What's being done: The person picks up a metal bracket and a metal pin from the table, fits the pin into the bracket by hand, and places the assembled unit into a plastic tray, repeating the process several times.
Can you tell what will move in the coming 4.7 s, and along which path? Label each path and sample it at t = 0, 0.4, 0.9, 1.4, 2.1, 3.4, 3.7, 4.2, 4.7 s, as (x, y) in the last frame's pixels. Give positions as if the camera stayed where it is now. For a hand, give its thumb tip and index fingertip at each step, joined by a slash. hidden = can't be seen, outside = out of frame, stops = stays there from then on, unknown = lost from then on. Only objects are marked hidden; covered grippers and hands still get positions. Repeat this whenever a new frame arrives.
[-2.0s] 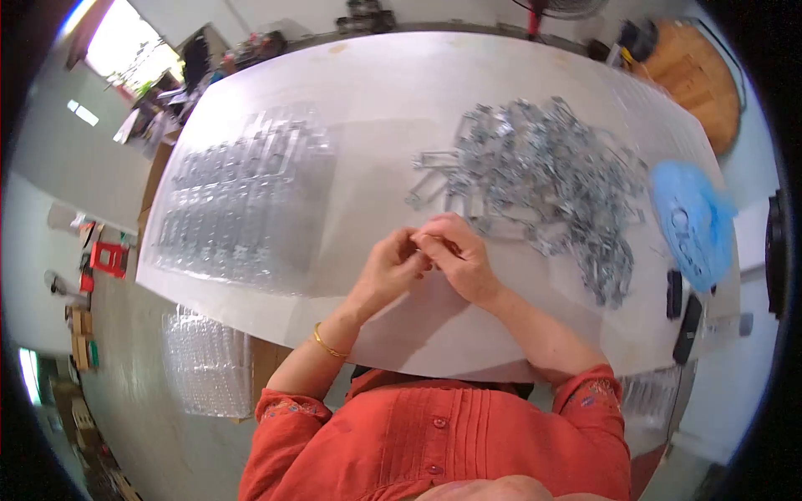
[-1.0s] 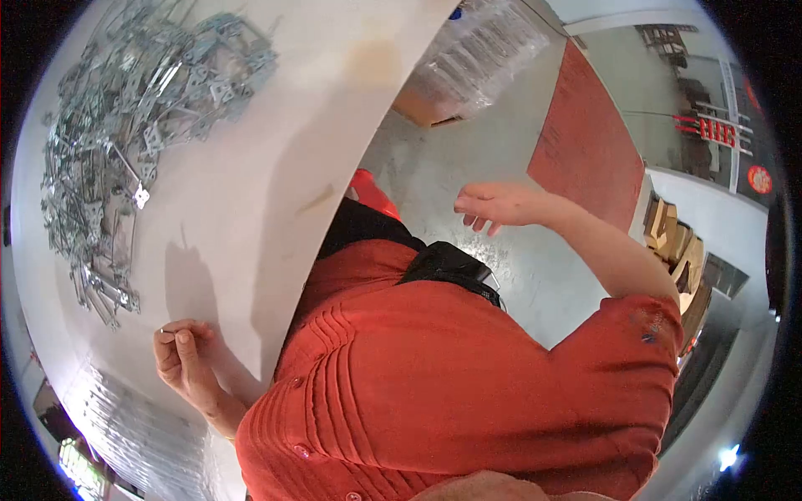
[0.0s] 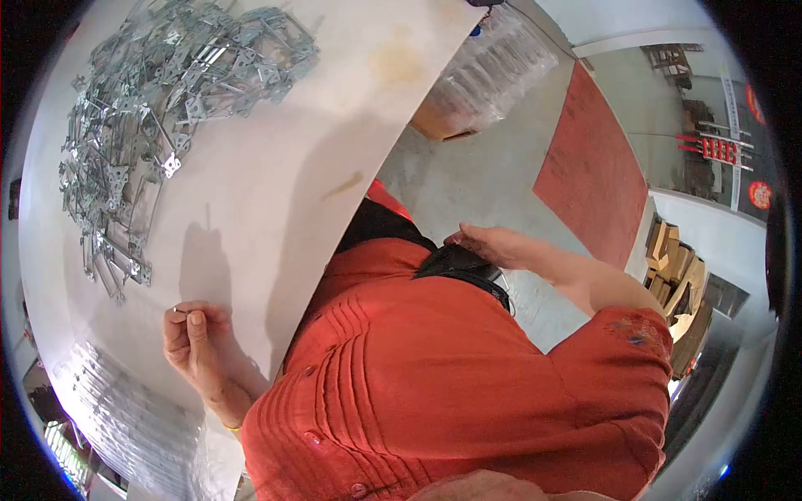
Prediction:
thin metal pin: (179, 311) (180, 312) (180, 311) (169, 311) (154, 310) (169, 304) (154, 293) (130, 271) (135, 283)
rectangular metal bracket: (110, 278) (110, 278) (110, 278) (110, 278) (110, 278) (140, 319) (150, 306) (168, 291) (167, 310)
left hand: (195, 311)/(198, 318) (198, 314)/(194, 316) (195, 312)/(195, 317) (208, 311)/(212, 309) (160, 327)/(181, 317) (150, 341)/(149, 342) (141, 343)/(148, 336) (151, 324)/(159, 320) (142, 337)/(158, 336)
right hand: (461, 226)/(445, 244) (462, 276)/(442, 269) (471, 266)/(466, 265) (400, 281)/(395, 270) (148, 306)/(150, 302) (149, 293)/(153, 289) (131, 276)/(140, 271) (130, 270)/(136, 257) (137, 280)/(142, 270)

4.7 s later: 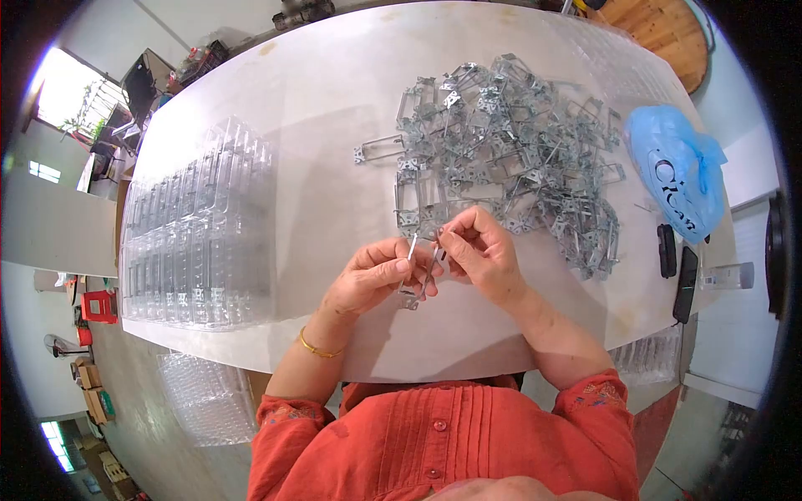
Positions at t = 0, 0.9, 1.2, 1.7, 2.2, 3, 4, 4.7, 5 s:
thin metal pin: (439, 233) (443, 232) (440, 235) (439, 246) (430, 253) (446, 229) (438, 248) (449, 242) (454, 239)
rectangular metal bracket: (420, 268) (418, 267) (415, 268) (420, 273) (425, 272) (411, 264) (419, 267) (434, 309) (410, 274)
left hand: (403, 259)/(405, 273) (408, 265)/(412, 255) (409, 270)/(409, 254) (422, 284)/(415, 257) (427, 292)/(418, 264) (404, 270)/(405, 251) (410, 289)/(405, 255) (425, 324)/(428, 295) (405, 281)/(410, 253)
right hand: (446, 237)/(453, 237) (454, 246)/(464, 232) (454, 244)/(465, 241) (449, 248)/(458, 252) (442, 251)/(439, 252) (457, 237)/(457, 233) (447, 247)/(437, 244) (443, 256)/(450, 261) (467, 226)/(469, 226)

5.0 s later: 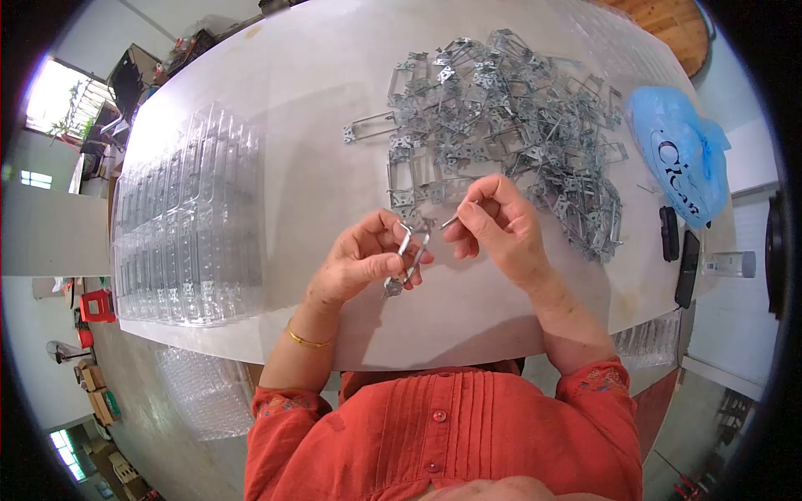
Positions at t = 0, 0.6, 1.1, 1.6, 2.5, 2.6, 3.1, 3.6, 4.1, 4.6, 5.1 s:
thin metal pin: (452, 220) (435, 233) (438, 211) (428, 211) (445, 201) (444, 201) (439, 204) (437, 206) (435, 227) (461, 187) (437, 202)
rectangular metal bracket: (406, 258) (414, 262) (395, 236) (394, 230) (403, 222) (403, 221) (408, 229) (411, 229) (419, 244) (397, 222) (402, 221)
left hand: (401, 266)/(405, 237) (408, 273)/(413, 231) (399, 258)/(403, 204) (399, 255)/(387, 204) (373, 218)/(390, 221) (375, 220)/(392, 221) (399, 246)/(404, 243) (398, 250)/(405, 249) (406, 263)/(410, 259) (384, 238)/(394, 238) (380, 236)/(389, 237)
right hand: (466, 207)/(468, 207) (440, 243)/(452, 240) (455, 222)/(462, 223) (443, 216)/(447, 218) (462, 209)/(471, 208) (461, 209)/(470, 210) (456, 212)/(461, 221) (456, 206)/(447, 207) (449, 221)/(443, 223) (463, 204)/(465, 201) (450, 216)/(450, 209)

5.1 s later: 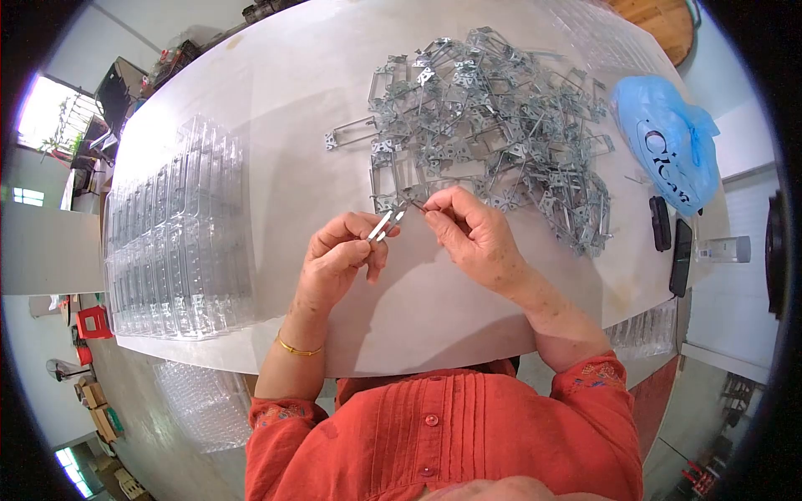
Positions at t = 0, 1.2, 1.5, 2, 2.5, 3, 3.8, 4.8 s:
thin metal pin: (419, 205) (430, 209) (434, 210) (424, 221) (419, 222) (467, 248) hidden hidden
rectangular metal bracket: (385, 227) (417, 278) (387, 235) (396, 234) (398, 235) (414, 246) (417, 253) (408, 256)
left hand: (363, 243)/(372, 243) (388, 286)/(394, 289) (363, 246)/(373, 246) (374, 249)/(381, 255) (373, 254)/(380, 264) (393, 272)/(386, 270) (397, 259)/(388, 253) unknown
right hand: (433, 218)/(432, 212) (439, 215)/(442, 223) (455, 203)/(459, 202) (432, 228)/(443, 226) (430, 221)/(434, 247) (460, 187)/(457, 209) (446, 204)/(445, 221) (436, 220)/(440, 233)

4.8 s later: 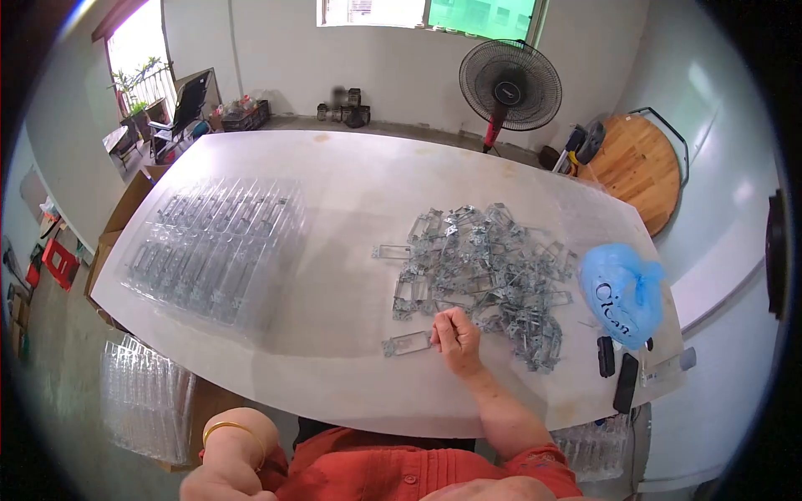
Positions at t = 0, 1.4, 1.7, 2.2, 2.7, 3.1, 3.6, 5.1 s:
clear plastic tray: (147, 401) (147, 401) (147, 401) (142, 403) (140, 401) (124, 410) (59, 332) (215, 242)
left hand: outside outside (216, 440)/(215, 440) (134, 426)/(134, 428) (142, 425)/(140, 424) (122, 431)/(121, 429) (60, 374)/(61, 378) (172, 247)/(167, 252)

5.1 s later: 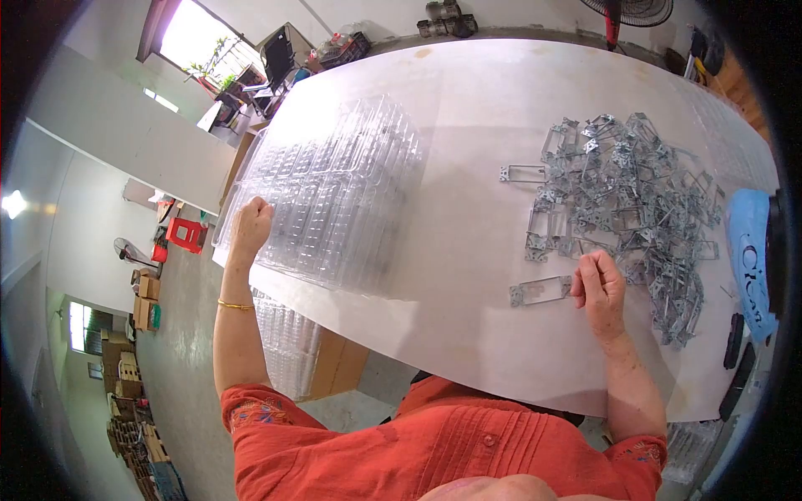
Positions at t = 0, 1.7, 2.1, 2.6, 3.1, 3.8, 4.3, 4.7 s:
clear plastic tray: (320, 188) (322, 186) (323, 185) (322, 186) (319, 195) (315, 197) (304, 209) (304, 209)
left hand: (270, 206)/(268, 210) (270, 205)/(268, 209) (270, 204)/(269, 208) (271, 206)/(267, 208) (262, 203)/(260, 209) (207, 237)/(219, 238) (203, 244)/(202, 237) (512, 299)/(518, 278)

